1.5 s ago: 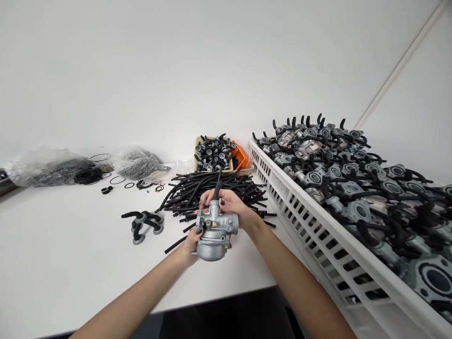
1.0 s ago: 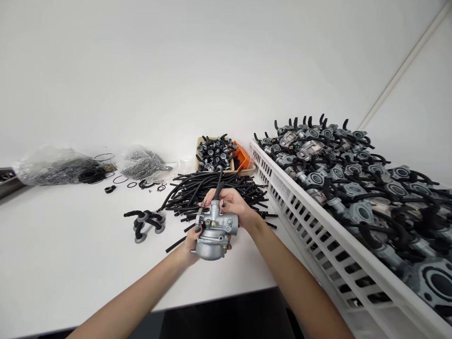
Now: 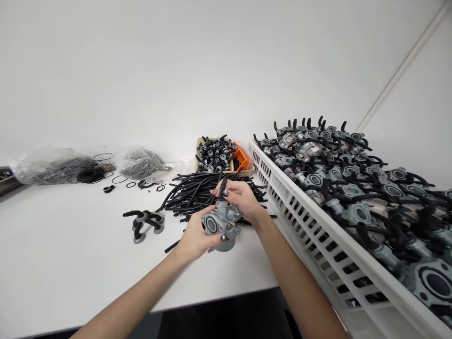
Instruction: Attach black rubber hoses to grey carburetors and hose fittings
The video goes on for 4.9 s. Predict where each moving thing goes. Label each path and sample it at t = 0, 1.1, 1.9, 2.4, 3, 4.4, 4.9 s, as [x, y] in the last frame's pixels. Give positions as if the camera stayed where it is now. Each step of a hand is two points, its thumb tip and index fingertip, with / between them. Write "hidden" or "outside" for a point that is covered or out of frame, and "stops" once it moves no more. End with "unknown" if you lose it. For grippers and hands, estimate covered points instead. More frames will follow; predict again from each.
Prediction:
grey metal carburetor: [222, 226] [215, 213] [215, 212] [207, 202] [206, 201] [186, 194] [182, 191]
left hand: [231, 237]/[230, 216] [225, 223]/[209, 197] [224, 221]/[205, 196] [219, 209]/[201, 191] [216, 211]/[201, 190] [164, 182]/[187, 175] [160, 182]/[181, 174]
right hand: [222, 192]/[218, 198] [218, 195]/[220, 194] [233, 186]/[220, 186] [219, 195]/[211, 181] [207, 211]/[204, 182] [228, 187]/[223, 184] [227, 203]/[216, 203]

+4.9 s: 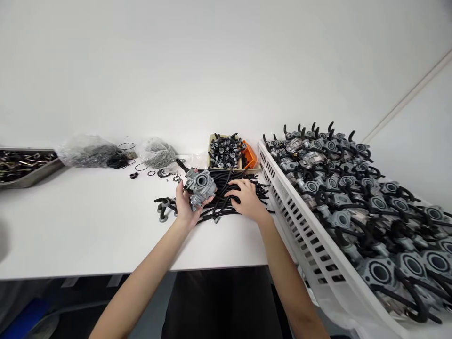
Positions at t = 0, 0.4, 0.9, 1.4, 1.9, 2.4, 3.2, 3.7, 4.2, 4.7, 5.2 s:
grey metal carburetor: [200, 186] [200, 185] [205, 137] [192, 132] [189, 133] [185, 133] [182, 130] [187, 131] [185, 133] [183, 130] [195, 129]
long black rubber hose: hidden [285, 180] [335, 128] [337, 124] [334, 128] [331, 127] [301, 138] [274, 170] [264, 173] [258, 175] [268, 163]
left hand: [184, 179]/[198, 171] [186, 177]/[195, 168] [183, 127]/[197, 125] [171, 117]/[182, 118] [162, 115]/[168, 109] [159, 115]/[165, 107] [156, 114]/[171, 114] [164, 117]/[167, 107] [164, 121]/[171, 116] [160, 118]/[161, 106] [175, 110]/[189, 117]
right hand: [234, 198]/[225, 197] [291, 177]/[294, 175] [334, 120]/[346, 129] [347, 122]/[356, 138] [335, 117]/[349, 138] [337, 117]/[348, 140] [283, 118]/[285, 116] [229, 137]/[224, 154] [220, 141]/[204, 126] [214, 137]/[199, 122] [222, 145]/[228, 146]

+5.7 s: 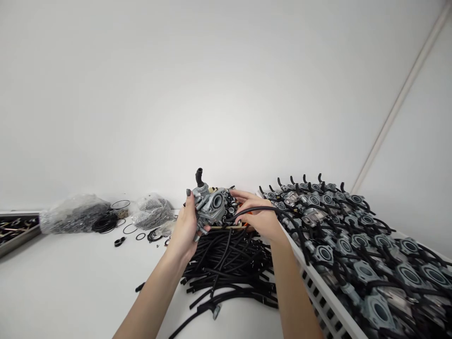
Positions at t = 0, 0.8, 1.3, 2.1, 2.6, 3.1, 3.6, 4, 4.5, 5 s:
grey metal carburetor: [210, 204] [209, 206] [210, 208] [218, 226] [222, 233] [212, 206] [184, 197] [185, 197] [191, 198] [195, 201]
long black rubber hose: [282, 213] [245, 164] [210, 161] [191, 183] [181, 223] [224, 232] [222, 217] [223, 219] [220, 216] [220, 216]
left hand: [193, 188]/[209, 196] [194, 187]/[209, 193] [193, 187]/[211, 193] [206, 195]/[228, 213] [218, 202]/[228, 213] [204, 192]/[207, 192] [177, 192]/[172, 189] [179, 192]/[175, 190] [183, 192]/[183, 191] [182, 192]/[185, 190]
right hand: [234, 216]/[236, 217] [222, 207]/[231, 193] [223, 209]/[223, 198] [226, 246]/[226, 186] [235, 258]/[227, 187] [234, 200]/[232, 184] [218, 212]/[209, 210] [216, 209]/[204, 210] [218, 210]/[210, 213] [221, 211]/[214, 215]

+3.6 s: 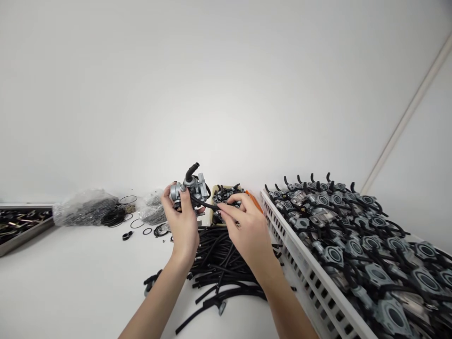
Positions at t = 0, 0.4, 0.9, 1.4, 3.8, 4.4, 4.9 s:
grey metal carburetor: [191, 193] [192, 193] [198, 194] [202, 197] [217, 204] [250, 197] outside
long black rubber hose: [230, 214] [230, 216] [228, 213] [228, 212] [212, 197] [280, 206] outside
left hand: [185, 187]/[179, 185] [187, 187]/[182, 185] [191, 188]/[190, 187] [190, 188]/[193, 186] [197, 192]/[215, 195] [191, 190]/[209, 178] [154, 185]/[175, 172]
right hand: [225, 209]/[216, 206] [223, 206]/[212, 207] [226, 207]/[217, 209] [228, 207]/[221, 211] [223, 220]/[230, 178] [252, 215]/[273, 171] outside

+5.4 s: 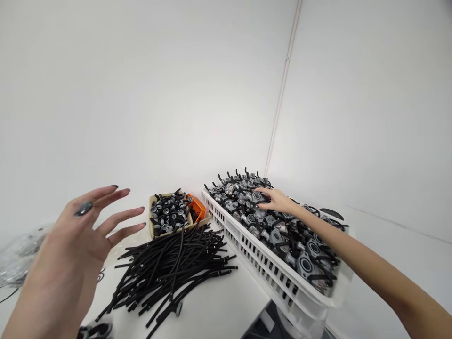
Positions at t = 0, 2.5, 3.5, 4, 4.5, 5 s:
grey cap fitting with black rubber elbow: [177, 307] [177, 307] [177, 312] [142, 285] [168, 220] [160, 219]
left hand: [102, 198]/[115, 189] [80, 210]/[91, 204] [6, 227]/[43, 220] [89, 216]/[104, 212] [161, 226]/[165, 223] [156, 224]/[161, 222]

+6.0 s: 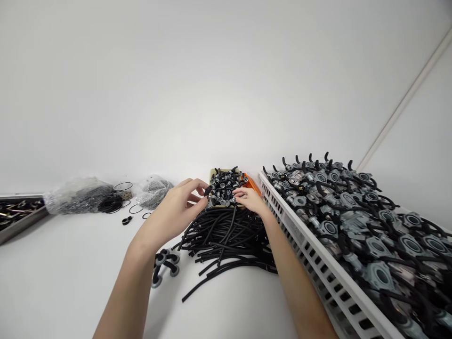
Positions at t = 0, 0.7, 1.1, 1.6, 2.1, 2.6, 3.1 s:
grey cap fitting with black rubber elbow: [208, 193] [174, 187] [113, 173] [107, 175] [112, 175] [117, 175] [122, 175]
grey cap fitting with black rubber elbow: hidden [232, 184] [163, 263] [165, 265] [171, 261] [173, 261] [183, 250]
left hand: [208, 197]/[210, 197] [179, 187]/[185, 174] [133, 168]/[126, 152] [130, 170]/[121, 157] [135, 171]/[130, 158] [138, 171]/[130, 157] [140, 173]/[136, 159]
right hand: [235, 200]/[231, 194] [229, 189]/[225, 180] [145, 275]/[147, 253] [155, 265]/[152, 265] [162, 261]/[158, 260] [164, 264]/[157, 260] [173, 269]/[174, 253]

